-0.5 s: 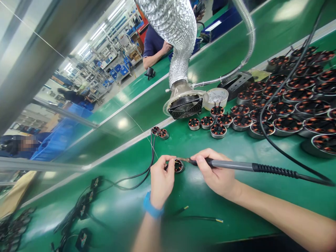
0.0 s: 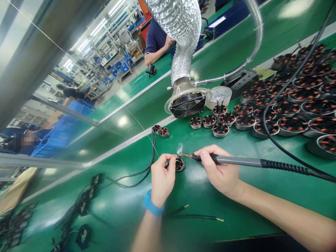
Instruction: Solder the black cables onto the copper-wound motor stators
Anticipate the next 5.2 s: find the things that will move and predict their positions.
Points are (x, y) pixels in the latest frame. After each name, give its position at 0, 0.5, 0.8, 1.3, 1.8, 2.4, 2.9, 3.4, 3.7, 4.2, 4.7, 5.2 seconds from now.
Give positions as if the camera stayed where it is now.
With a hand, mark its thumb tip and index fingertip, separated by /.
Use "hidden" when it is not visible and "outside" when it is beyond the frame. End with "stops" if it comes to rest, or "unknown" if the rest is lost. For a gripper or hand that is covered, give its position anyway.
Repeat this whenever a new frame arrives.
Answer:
grey soldering iron: (234, 161) (232, 165) (230, 166) (207, 170) (189, 163) (190, 159) (187, 165) (186, 166) (185, 167) (185, 169) (187, 167) (187, 162)
copper-wound motor stator: (178, 165) (178, 165) (178, 165) (178, 165) (179, 164) (182, 158) (180, 162) (178, 162) (178, 163) (177, 165) (179, 162) (179, 159)
black cable with control box: hidden hidden hidden hidden hidden (162, 203) (158, 200) (158, 198) (159, 199) (160, 203) (163, 199) (163, 197)
left hand: (175, 157)/(177, 159) (175, 157)/(178, 158) (175, 157)/(177, 158) (175, 157)/(178, 159) (175, 157)/(179, 159) (171, 157)/(170, 162) (180, 163)/(175, 167) (177, 162)/(173, 167) (177, 166)/(174, 171) (180, 167)/(176, 171) (181, 160)/(175, 165) (178, 165)/(174, 167)
right hand: (202, 151)/(197, 157) (199, 153)/(195, 159) (198, 155)/(194, 161) (191, 157)/(184, 154) (180, 169)/(177, 148) (186, 161)/(176, 147) (188, 163)/(172, 153) (188, 162)/(173, 154) (187, 163)/(171, 155) (187, 164)/(170, 156) (186, 163)/(172, 153) (187, 162)/(174, 151)

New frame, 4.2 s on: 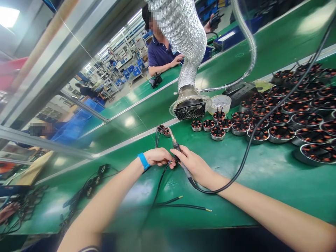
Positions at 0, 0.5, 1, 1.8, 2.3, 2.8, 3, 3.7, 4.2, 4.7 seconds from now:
grey soldering iron: (183, 164) (184, 162) (185, 158) (187, 156) (189, 156) (191, 155) (190, 160) (190, 162) (190, 162) (188, 168)
black cable with control box: (158, 190) (161, 185) (161, 184) (160, 183) (155, 183) (154, 183) (154, 184) (155, 186) (154, 186) (152, 188)
left hand: (178, 162)/(175, 166) (179, 155)/(174, 160) (177, 159)/(173, 161) (179, 163)/(174, 155) (174, 154)/(174, 160) (178, 154)/(177, 157) (178, 154)/(177, 158) (176, 152)/(174, 157) (177, 153)/(172, 157) (175, 154)/(172, 155)
right hand: (185, 160)/(171, 151) (184, 159)/(172, 148) (185, 158)/(174, 147) (184, 157)/(175, 145) (179, 160)/(177, 144) (182, 155)/(178, 144) (184, 156)/(177, 148) (184, 158)/(177, 149) (183, 158)/(177, 149) (184, 164)/(172, 154)

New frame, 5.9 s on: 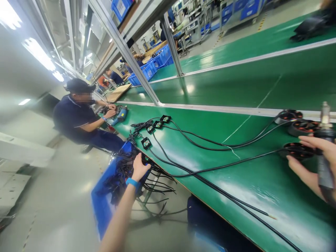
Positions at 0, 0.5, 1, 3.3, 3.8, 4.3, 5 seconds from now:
grey soldering iron: hidden (327, 161) outside outside hidden hidden hidden
copper-wound motor stator: hidden (307, 149) (320, 140) outside hidden hidden hidden
black cable with control box: (145, 160) (150, 141) (154, 123) hidden hidden hidden hidden

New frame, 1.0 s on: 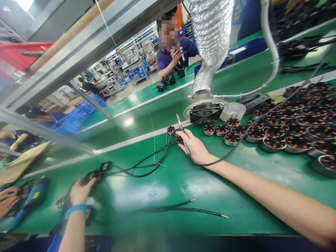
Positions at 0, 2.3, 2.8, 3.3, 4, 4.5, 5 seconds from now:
grey soldering iron: (185, 141) (217, 161) (323, 173) hidden hidden outside outside
copper-wound motor stator: (209, 130) (209, 130) (235, 132) hidden hidden hidden hidden
right hand: (182, 142)/(177, 133) (215, 165)/(206, 158) (294, 147)/(282, 137) unknown

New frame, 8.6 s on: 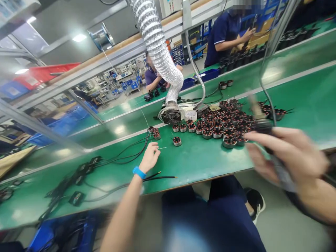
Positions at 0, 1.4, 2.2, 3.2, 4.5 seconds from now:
grey soldering iron: (276, 157) (177, 146) (181, 146) (181, 147) (170, 141)
copper-wound motor stator: (177, 141) (172, 147) (172, 148) (172, 146) (161, 143)
thin solder wire: (150, 134) (146, 130) (154, 120) (146, 120) (146, 120)
black cable with control box: (118, 188) (118, 188) (118, 188) (118, 188) (127, 161)
left hand: (159, 150)/(159, 154) (170, 145)/(169, 151) (175, 141)/(174, 146) (162, 147)/(162, 149) (159, 143)/(160, 146)
right hand: (244, 142)/(245, 134) (169, 149)/(171, 139) (172, 149)/(175, 138) (171, 149)/(173, 139) (162, 142)/(162, 135)

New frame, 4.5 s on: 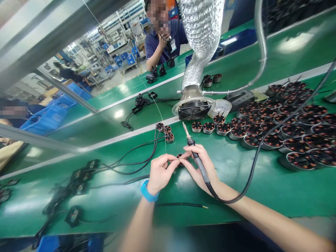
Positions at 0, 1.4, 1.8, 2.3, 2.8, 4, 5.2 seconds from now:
grey soldering iron: (199, 162) (195, 181) (204, 173) (202, 174) (217, 171) (231, 177) (192, 165)
thin solder wire: (164, 133) (164, 133) (164, 133) (164, 133) (151, 145) (155, 145) (162, 139)
black cable with control box: (131, 181) (134, 199) (131, 201) (129, 200) (131, 194) (135, 190) (136, 187)
left hand: (179, 160)/(179, 164) (185, 172)/(187, 173) (183, 172)/(181, 176) (182, 169)/(180, 174) (175, 161)/(175, 165) (175, 160)/(175, 164) (178, 160)/(179, 164)
right hand: (183, 159)/(185, 150) (181, 173)/(176, 170) (187, 169)/(186, 161) (185, 168)/(185, 160) (196, 160)/(193, 151) (203, 166)/(196, 165) (181, 166)/(179, 149)

